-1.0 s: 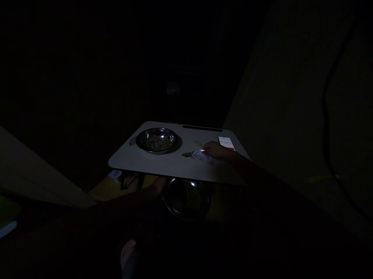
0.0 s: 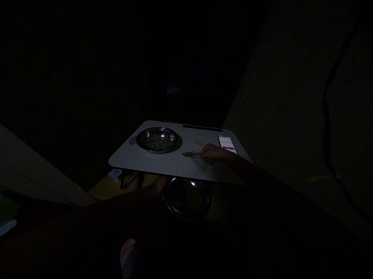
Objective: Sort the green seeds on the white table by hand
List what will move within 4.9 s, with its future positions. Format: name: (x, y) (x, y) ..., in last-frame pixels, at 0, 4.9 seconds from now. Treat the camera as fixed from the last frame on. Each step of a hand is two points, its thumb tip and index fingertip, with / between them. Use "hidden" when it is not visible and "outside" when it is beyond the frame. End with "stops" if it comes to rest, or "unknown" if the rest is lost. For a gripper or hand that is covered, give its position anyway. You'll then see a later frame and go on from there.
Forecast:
small knife: (196, 153) (206, 151)
right hand: (200, 158)/(203, 161) (210, 152)/(210, 153)

